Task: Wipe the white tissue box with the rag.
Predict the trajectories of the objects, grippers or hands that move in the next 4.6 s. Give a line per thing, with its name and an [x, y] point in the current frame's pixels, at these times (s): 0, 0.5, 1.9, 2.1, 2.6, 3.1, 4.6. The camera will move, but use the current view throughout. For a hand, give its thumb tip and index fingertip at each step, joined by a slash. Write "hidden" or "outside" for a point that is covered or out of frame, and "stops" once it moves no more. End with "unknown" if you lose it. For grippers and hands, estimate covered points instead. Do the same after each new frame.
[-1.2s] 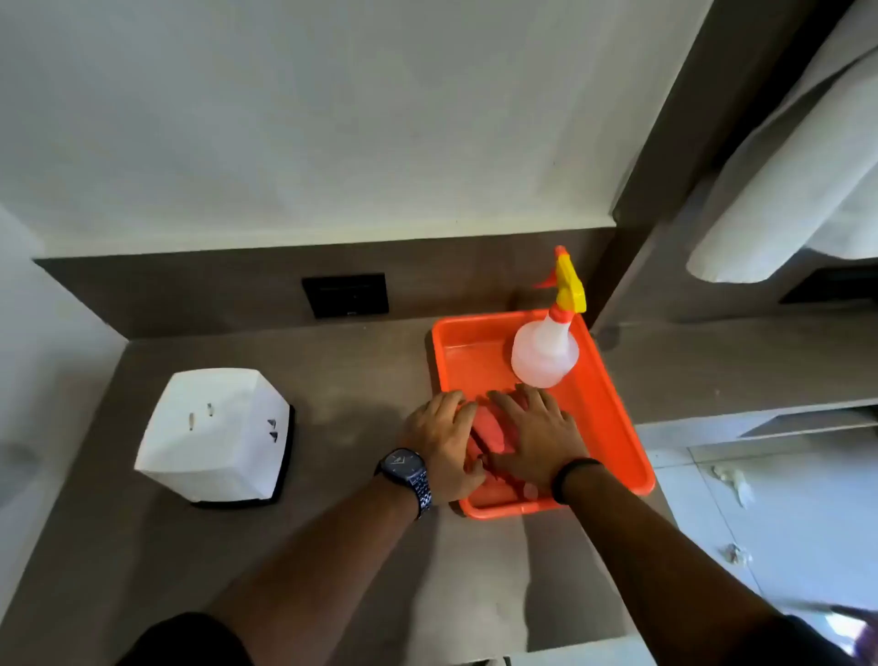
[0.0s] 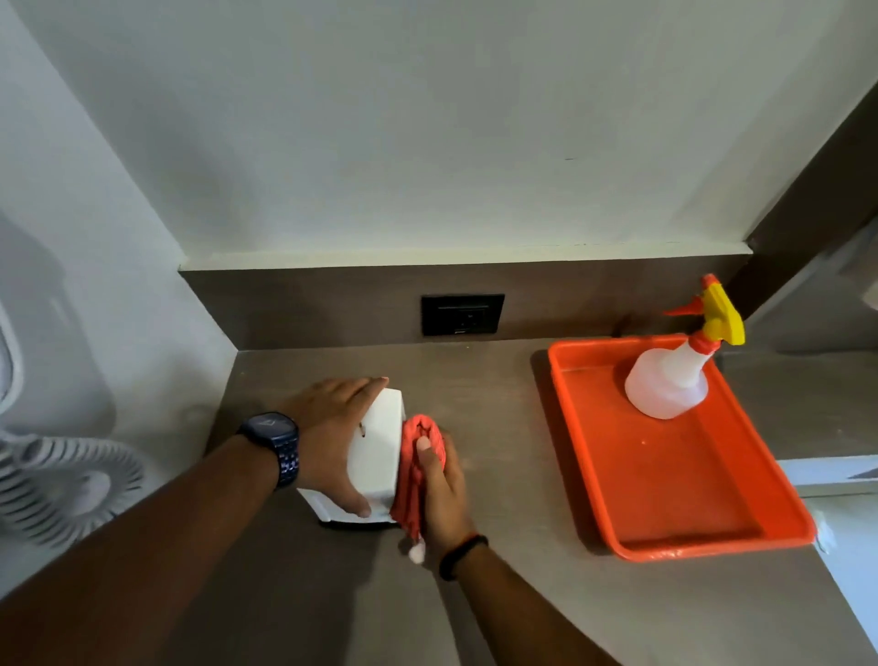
red-orange rag: [413, 474] [413, 469] [418, 420] [421, 445] [424, 451] [348, 414] [375, 439]
left hand: [369, 511]/[384, 374] [380, 506]/[387, 381] [397, 487]/[393, 377] [396, 496]/[391, 378] [394, 494]/[391, 376] [360, 498]/[319, 350] [378, 496]/[330, 365]
right hand: [411, 435]/[404, 427] [413, 437]/[402, 438] [417, 386]/[406, 388] [422, 416]/[409, 406] [424, 420]/[417, 418] [331, 418]/[346, 385] [356, 455]/[368, 419]

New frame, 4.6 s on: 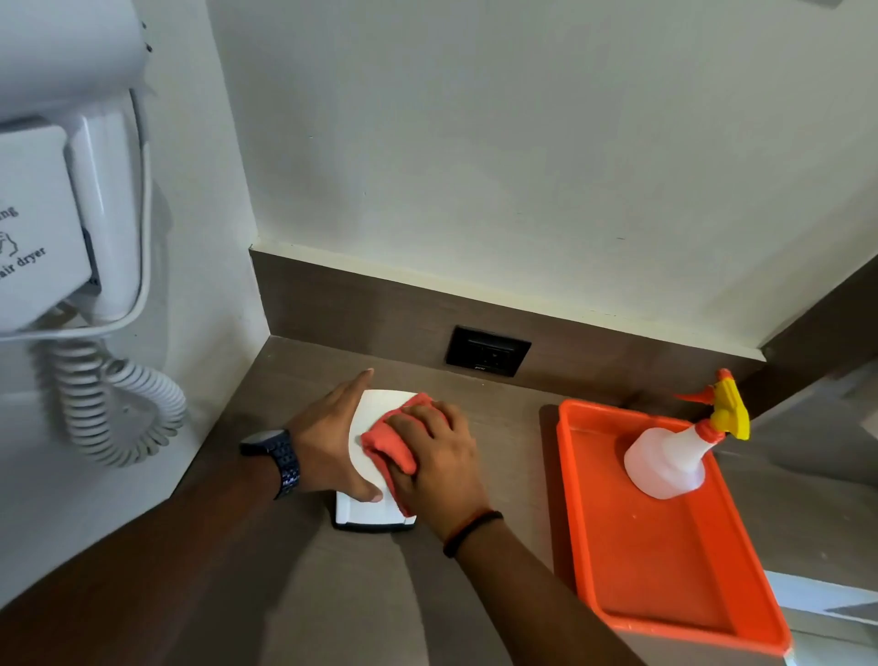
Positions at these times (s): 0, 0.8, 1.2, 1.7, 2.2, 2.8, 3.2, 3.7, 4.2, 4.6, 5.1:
red-orange rag: [394, 442] [523, 458] [458, 491] [398, 501] [406, 460] [411, 460] [409, 435] [406, 445] [412, 446] [403, 457] [394, 497]
white tissue box: [375, 461] [379, 465] [365, 476] stops
left hand: [382, 497]/[365, 365] [442, 433]/[380, 393] [358, 529]/[399, 393] [367, 519]/[399, 394] [362, 522]/[399, 396] [364, 518]/[401, 392] [366, 515]/[400, 393] [366, 522]/[402, 393] [368, 516]/[404, 390] stops
right hand: [375, 451]/[389, 423] [546, 438]/[543, 428] [471, 458]/[464, 452] [399, 478]/[400, 461] [417, 432]/[410, 424] [418, 431]/[404, 428] [415, 410]/[405, 408] [414, 420]/[404, 417] [416, 421]/[404, 424] [409, 430]/[401, 421] [408, 455]/[400, 451]

